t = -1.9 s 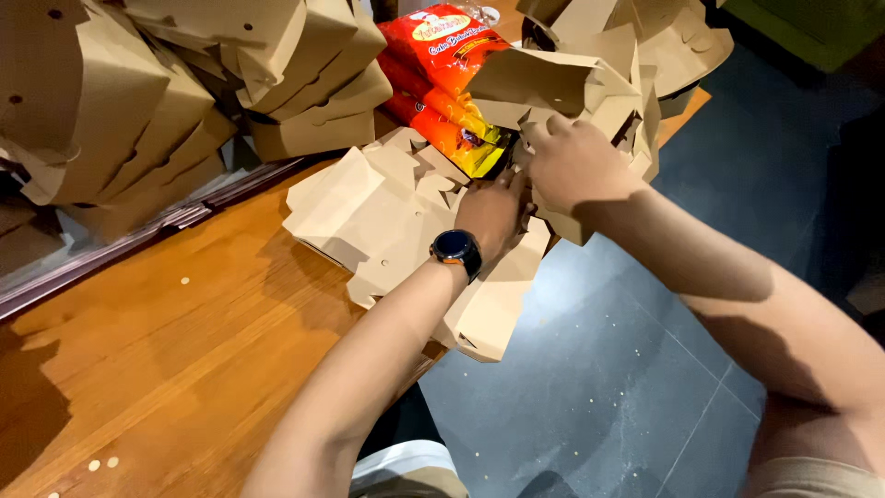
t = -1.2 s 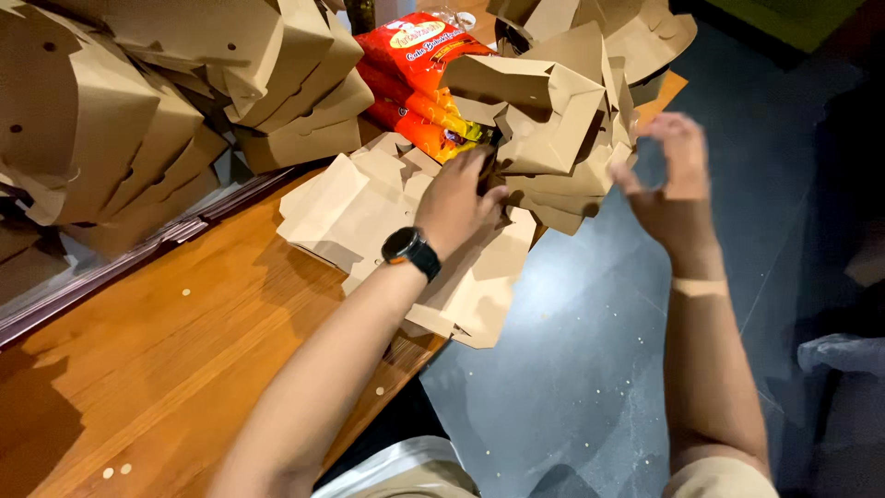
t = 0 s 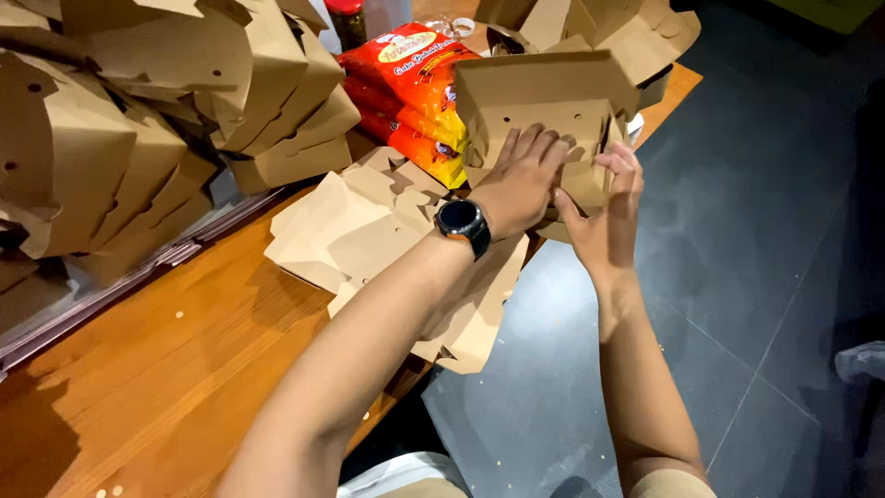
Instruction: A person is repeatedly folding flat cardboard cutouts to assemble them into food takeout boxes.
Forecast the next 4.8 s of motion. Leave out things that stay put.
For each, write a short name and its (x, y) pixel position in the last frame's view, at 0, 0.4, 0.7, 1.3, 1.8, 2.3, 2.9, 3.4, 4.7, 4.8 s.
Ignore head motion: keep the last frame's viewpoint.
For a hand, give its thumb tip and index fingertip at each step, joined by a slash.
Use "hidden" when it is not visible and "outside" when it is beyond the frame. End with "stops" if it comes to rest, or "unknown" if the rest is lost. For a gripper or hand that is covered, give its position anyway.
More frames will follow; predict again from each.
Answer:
open brown cardboard takeout box: (539, 118) (413, 192) stops
die-cut foldable cardboard takeout box: (394, 266) (394, 266) (394, 266) (394, 266) (394, 266) (404, 271) (419, 229) (237, 361) (157, 439) (157, 436)
left hand: (550, 183)/(569, 144) (432, 292)/(436, 280) (385, 352)/(388, 330) (388, 350)/(384, 339) (382, 354)/(382, 341) (367, 374)/(370, 339) (246, 414)/(254, 368) outside/(186, 463) (201, 446)/(210, 443) (202, 446)/(212, 437)
right hand: (556, 191)/(597, 163) (588, 232)/(641, 224) (537, 253)/(565, 240) (547, 270)/(553, 257) (516, 255)/(522, 237) (523, 256)/(525, 256) (539, 235)/(559, 248) (344, 377)/(354, 376) (250, 433)/(254, 432) (244, 431)/(248, 430)

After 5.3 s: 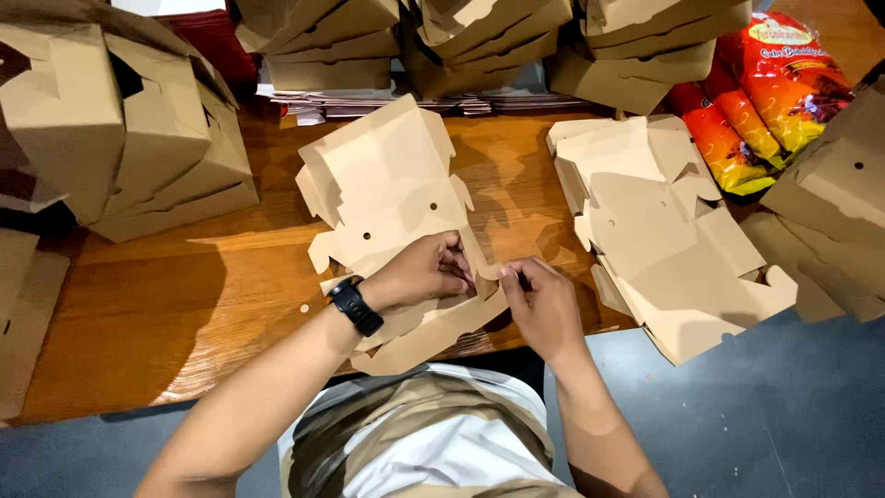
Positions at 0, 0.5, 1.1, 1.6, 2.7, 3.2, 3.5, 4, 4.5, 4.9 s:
die-cut foldable cardboard takeout box: (402, 241) (395, 240) (392, 239) (394, 234) (377, 259) (399, 274) (398, 294) (400, 314) stops
left hand: (474, 290)/(472, 267) (479, 281)/(478, 258) (485, 263)/(479, 254) (441, 284)/(446, 285) (435, 281)/(429, 289) (471, 285)/(469, 292) (481, 287)/(480, 293) (489, 284)/(501, 279) (486, 279)/(494, 274) (486, 280)/(493, 267)
right hand: (506, 268)/(500, 276) (484, 261)/(482, 263) (494, 251)/(494, 255) (490, 258)/(501, 250) (540, 297)/(526, 298) (552, 283)/(559, 286) (550, 278)/(548, 292) (514, 276)/(509, 301) (496, 278)/(498, 304) (504, 267)/(502, 292)

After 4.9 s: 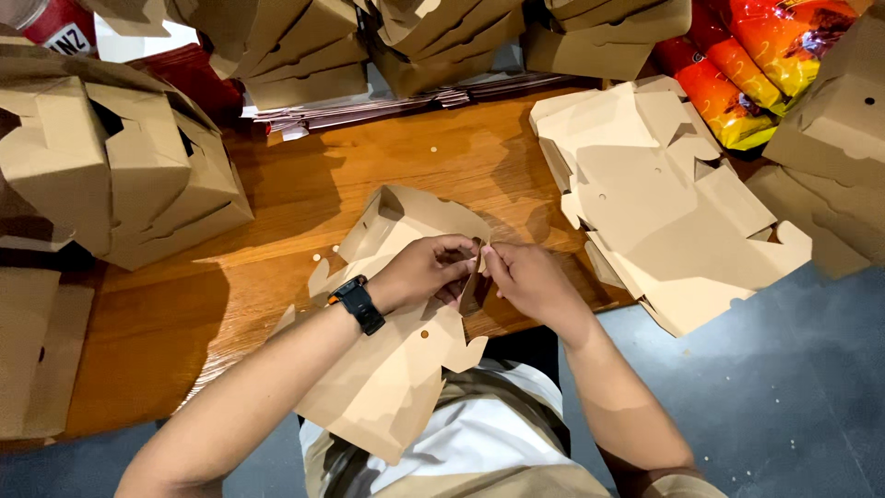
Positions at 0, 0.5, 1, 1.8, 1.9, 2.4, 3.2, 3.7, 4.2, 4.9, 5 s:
die-cut foldable cardboard takeout box: (396, 314) (396, 316) (404, 302) (399, 244) (399, 242) (395, 239) (420, 204) (408, 221) (407, 239) (396, 224) (395, 220)
left hand: (473, 269)/(480, 255) (485, 278)/(475, 277) (468, 250)/(461, 258) (467, 262)/(467, 263) (468, 262)/(465, 265) (465, 257)/(449, 280) (467, 274)/(466, 264) (401, 311)/(404, 311) (377, 314)/(396, 297) (417, 304)/(415, 317) (403, 300)/(403, 313)
right hand: (487, 254)/(490, 279) (487, 253)/(487, 278) (475, 336)/(484, 348) (486, 274)/(488, 274) (484, 275)/(485, 276) (471, 272)/(478, 273) (461, 268)/(493, 255) (543, 242)/(538, 222) (502, 249)/(512, 227) (479, 252)/(499, 278) (472, 258)/(484, 284)

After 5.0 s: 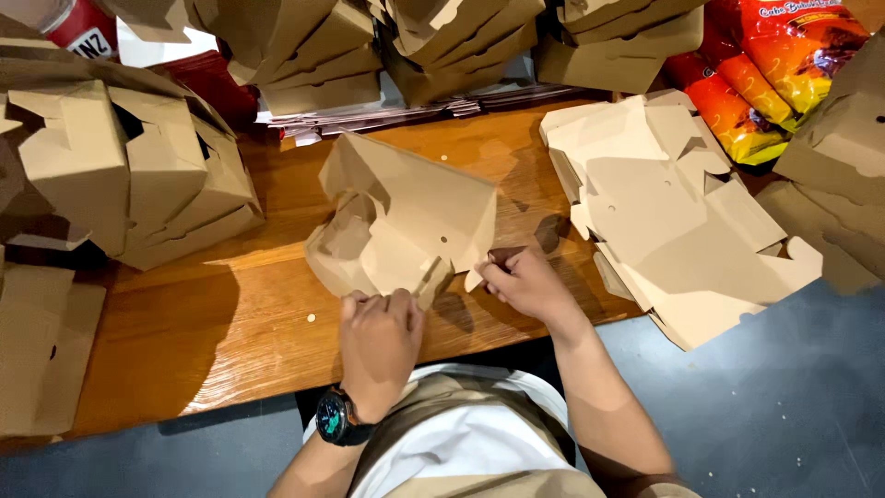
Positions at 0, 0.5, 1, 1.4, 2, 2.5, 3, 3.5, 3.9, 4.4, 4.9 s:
die-cut foldable cardboard takeout box: (402, 225) (372, 236) (357, 234) (363, 229) (396, 244) (381, 240) (391, 193) (397, 211) (392, 225) (379, 267) (376, 257)
left hand: (409, 305)/(409, 318) (415, 298)/(413, 305) (423, 304)/(427, 300) (421, 306)/(423, 299) (428, 311)/(413, 280) (284, 210)/(269, 181) (299, 158)/(317, 139) (328, 174)/(328, 208) (297, 168)/(310, 163) (317, 192)/(323, 175) (314, 200)/(320, 194)
right hand: (479, 265)/(489, 291) (451, 271)/(451, 287) (431, 273)/(440, 288) (427, 285)/(446, 287) (467, 243)/(481, 222) (429, 209)/(443, 204) (450, 160)/(454, 137) (446, 163)/(459, 181) (435, 182)/(449, 174) (440, 175)/(440, 159) (444, 171)/(447, 165)

